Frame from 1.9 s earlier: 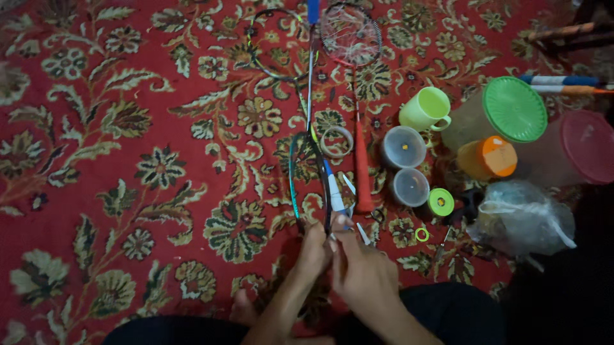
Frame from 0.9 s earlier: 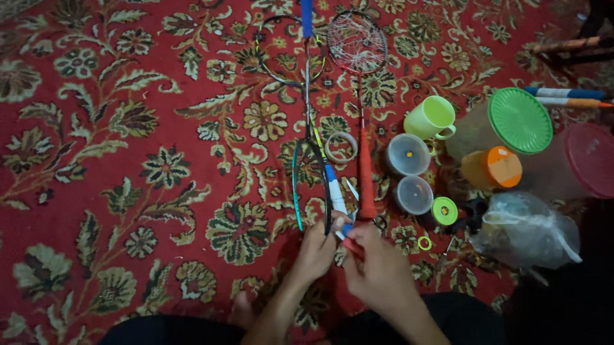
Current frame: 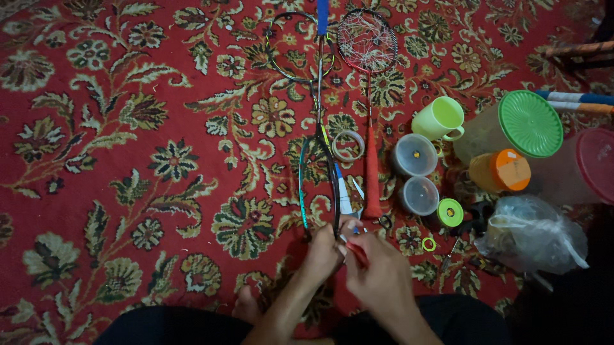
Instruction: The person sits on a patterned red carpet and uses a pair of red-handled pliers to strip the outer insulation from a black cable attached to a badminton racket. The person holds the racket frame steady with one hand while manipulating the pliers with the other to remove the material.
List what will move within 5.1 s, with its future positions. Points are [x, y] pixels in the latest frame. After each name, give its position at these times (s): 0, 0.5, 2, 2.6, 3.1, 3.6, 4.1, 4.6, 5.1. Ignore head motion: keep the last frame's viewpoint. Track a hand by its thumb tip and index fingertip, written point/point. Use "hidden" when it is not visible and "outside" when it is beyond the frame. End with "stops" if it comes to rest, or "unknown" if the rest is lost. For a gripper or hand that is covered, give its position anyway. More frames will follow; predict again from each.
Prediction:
left hand: [351, 222]/[361, 228] [346, 217]/[356, 217] [343, 216]/[355, 224] [345, 216]/[356, 227] [350, 223]/[360, 231] [340, 214]/[350, 217] [347, 220]/[357, 228] [344, 218]/[351, 214] [340, 215]/[354, 223]
right hand: [346, 252]/[352, 245] [354, 245]/[352, 231] [357, 248]/[363, 235] [349, 248]/[355, 236] [346, 249]/[357, 244] [352, 246]/[353, 235] [341, 251]/[346, 237] [345, 250]/[346, 236] [347, 245]/[351, 234]

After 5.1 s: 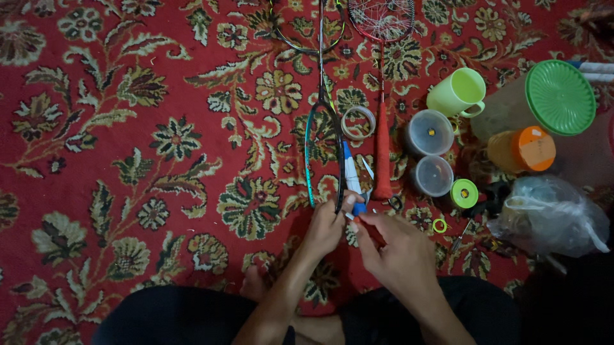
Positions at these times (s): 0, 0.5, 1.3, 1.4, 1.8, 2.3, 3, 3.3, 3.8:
red-handled pliers: [363, 225] [360, 231] [374, 221] [381, 223] [373, 227] [360, 233] [373, 231] [368, 232] [369, 233]
left hand: [350, 196]/[364, 205] [356, 200]/[365, 203] [353, 199]/[364, 205] [355, 198]/[354, 213] [354, 197]/[365, 202] [363, 208]/[373, 217] [355, 203]/[364, 199] [357, 203]/[367, 202] [357, 202]/[368, 204]
right hand: [357, 228]/[361, 217] [349, 232]/[356, 224] [366, 221]/[364, 211] [370, 226]/[374, 205] [361, 228]/[363, 217] [356, 234]/[359, 222] [368, 235]/[368, 221] [362, 235]/[363, 222] [361, 238]/[364, 224]

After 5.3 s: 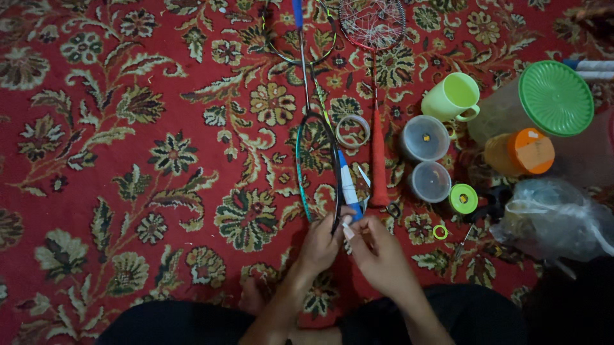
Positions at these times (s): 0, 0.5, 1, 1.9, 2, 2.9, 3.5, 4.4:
right hand: [348, 232]/[350, 234] [355, 242]/[357, 226] [349, 241]/[352, 230] [362, 241]/[365, 227] [360, 239]/[363, 225] [353, 244]/[357, 223] [357, 239]/[362, 232] [355, 246]/[356, 232]

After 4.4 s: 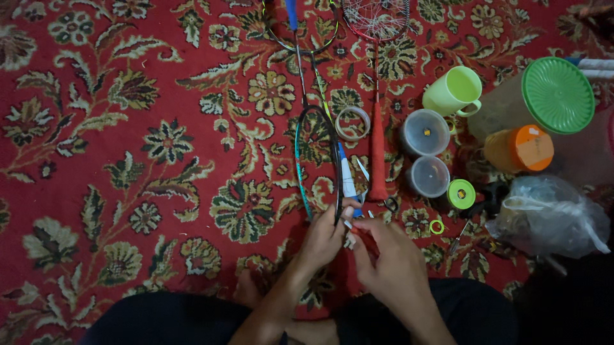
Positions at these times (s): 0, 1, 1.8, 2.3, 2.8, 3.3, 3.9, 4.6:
red-handled pliers: [363, 236] [353, 238] [375, 236] [371, 235] [367, 232] [379, 238] [368, 241] [362, 239]
left hand: [349, 208]/[360, 208] [358, 216]/[363, 210] [352, 212]/[366, 206] [356, 210]/[368, 211] [359, 213]/[366, 209] [356, 212]/[359, 217] [357, 213]/[364, 223] [364, 220]/[370, 219]
right hand: [355, 240]/[356, 225] [350, 238]/[353, 228] [365, 241]/[368, 225] [363, 239]/[363, 223] [357, 232]/[370, 239] [370, 242]/[370, 225] [361, 244]/[364, 230] [358, 240]/[360, 225]

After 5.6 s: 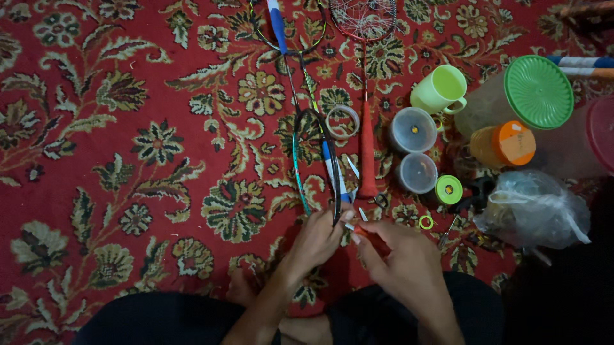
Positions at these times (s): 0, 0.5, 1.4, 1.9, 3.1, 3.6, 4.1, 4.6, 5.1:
black and teal badminton racket: [299, 111] [298, 111] [299, 108] [300, 96] [301, 96] [302, 95] [303, 96] [307, 79] [309, 81]
red-handled pliers: [365, 235] [362, 234] [352, 237] [372, 237] [379, 245] [363, 241] [372, 238] [386, 228] [382, 228]
left hand: [350, 212]/[353, 221] [348, 212]/[354, 218] [341, 219]/[350, 214] [346, 206]/[355, 209] [349, 205]/[359, 197] [354, 207]/[365, 202] [361, 218]/[356, 189] [347, 199]/[340, 193] [353, 202]/[350, 194]
right hand: [359, 238]/[360, 228] [355, 239]/[361, 228] [349, 239]/[349, 223] [361, 239]/[363, 223] [367, 247]/[371, 225] [356, 246]/[358, 227] [359, 237]/[368, 230] [375, 227]/[377, 207] [372, 230]/[371, 208]

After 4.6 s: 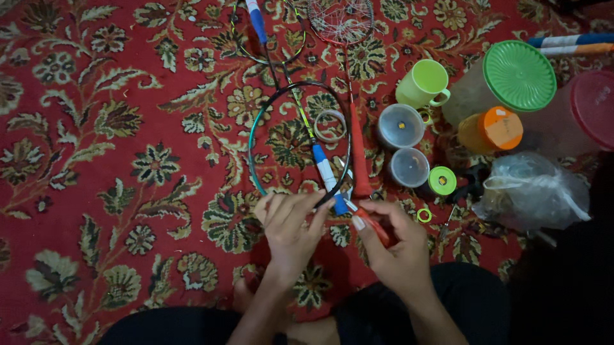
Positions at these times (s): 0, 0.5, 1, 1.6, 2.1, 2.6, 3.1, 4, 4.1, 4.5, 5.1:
red-handled pliers: [370, 223] [368, 224] [365, 225] [369, 228] [366, 230] [375, 231] [369, 234] [380, 241] [380, 237] [375, 240] [363, 236]
left hand: [331, 200]/[323, 194] [337, 202]/[332, 194] [347, 205]/[344, 195] [337, 204]/[334, 194] [340, 205]/[343, 195] [340, 205]/[332, 188] [344, 206]/[344, 192] [358, 211]/[352, 200] [354, 211]/[349, 201] [352, 210]/[350, 202] [350, 208]/[355, 202]
right hand: [359, 224]/[359, 204] [358, 227]/[356, 205] [357, 226]/[358, 210] [358, 231]/[362, 214] [355, 229]/[362, 223] [365, 231]/[367, 215] [357, 234]/[361, 219] [369, 248]/[382, 231] [372, 244]/[379, 228] [364, 243]/[369, 227] [362, 236]/[358, 223]

